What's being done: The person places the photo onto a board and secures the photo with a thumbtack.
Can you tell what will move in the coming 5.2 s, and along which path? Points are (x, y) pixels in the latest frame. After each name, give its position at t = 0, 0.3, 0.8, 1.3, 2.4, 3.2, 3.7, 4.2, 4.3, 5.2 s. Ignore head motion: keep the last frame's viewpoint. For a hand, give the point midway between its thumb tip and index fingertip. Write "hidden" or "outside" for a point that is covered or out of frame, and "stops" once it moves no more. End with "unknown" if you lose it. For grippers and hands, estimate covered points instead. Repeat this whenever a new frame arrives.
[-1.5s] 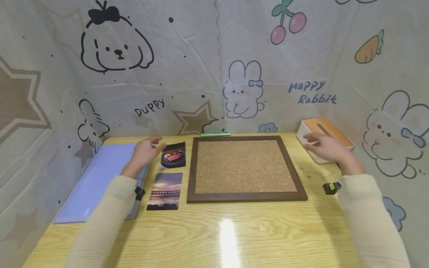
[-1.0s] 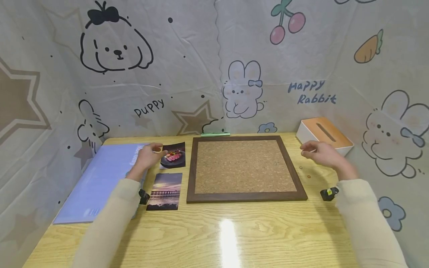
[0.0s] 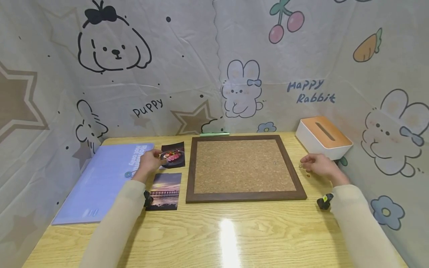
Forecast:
photo of a plate of food: (172, 155) (174, 155) (173, 158) (174, 157) (188, 152) (208, 162) (215, 168) (217, 171) stops
blue thumbtack: (300, 167) (300, 167) (299, 167) (298, 164) (282, 154) (265, 154) (253, 154) (241, 156) (239, 157) (221, 159)
left hand: (166, 155) (166, 157) (164, 159) (165, 158) (177, 152) (196, 159) (204, 166) (206, 172) stops
right hand: (298, 163) (297, 164) (297, 166) (296, 162) (280, 153) (263, 153) (252, 154) (241, 156) (239, 157) (220, 159)

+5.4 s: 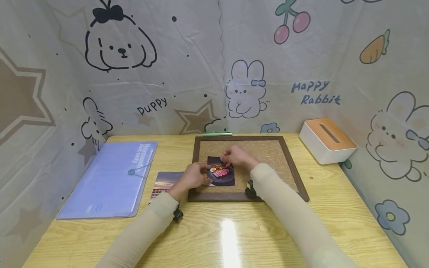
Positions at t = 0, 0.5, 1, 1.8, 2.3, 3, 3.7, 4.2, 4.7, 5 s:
photo of a bridge at sunset: (164, 184) (164, 184) (164, 184) (164, 184) (164, 184) (164, 184) (164, 184) (164, 184) (170, 189) (170, 190)
left hand: (211, 173) (211, 173) (211, 173) (210, 172) (202, 166) (180, 164) (163, 175) (164, 182) stops
right hand: (222, 159) (221, 159) (221, 159) (232, 156) (244, 155) (260, 154) (280, 155) (296, 159) (307, 167) (307, 170)

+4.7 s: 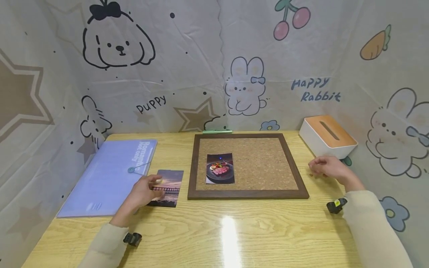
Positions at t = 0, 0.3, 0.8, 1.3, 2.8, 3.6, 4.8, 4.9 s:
photo of a bridge at sunset: (168, 188) (168, 189) (168, 188) (170, 187) (171, 187) (171, 184) (189, 167) (192, 166)
gold thumbtack: (311, 175) (311, 175) (311, 175) (310, 175) (311, 175) (309, 175) (300, 158) (298, 157)
left hand: (165, 182) (164, 183) (165, 184) (165, 186) (163, 187) (164, 182) (179, 165) (184, 164)
right hand: (306, 165) (307, 167) (306, 170) (306, 172) (309, 174) (305, 173) (296, 157) (295, 155)

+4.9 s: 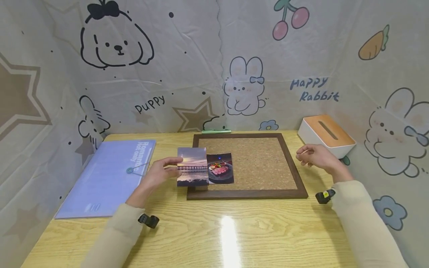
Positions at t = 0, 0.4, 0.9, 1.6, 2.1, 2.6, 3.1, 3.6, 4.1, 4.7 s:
photo of a bridge at sunset: (192, 167) (210, 162) (229, 162) (250, 162) (258, 165) (262, 166) stops
gold thumbtack: (297, 156) (292, 154) (286, 152) (276, 152) (270, 153) (266, 155) (262, 156) stops
left hand: (183, 164) (201, 160) (220, 159) (241, 159) (248, 162) (251, 165) stops
right hand: (294, 155) (291, 154) (284, 151) (274, 151) (269, 152) (264, 154) stops

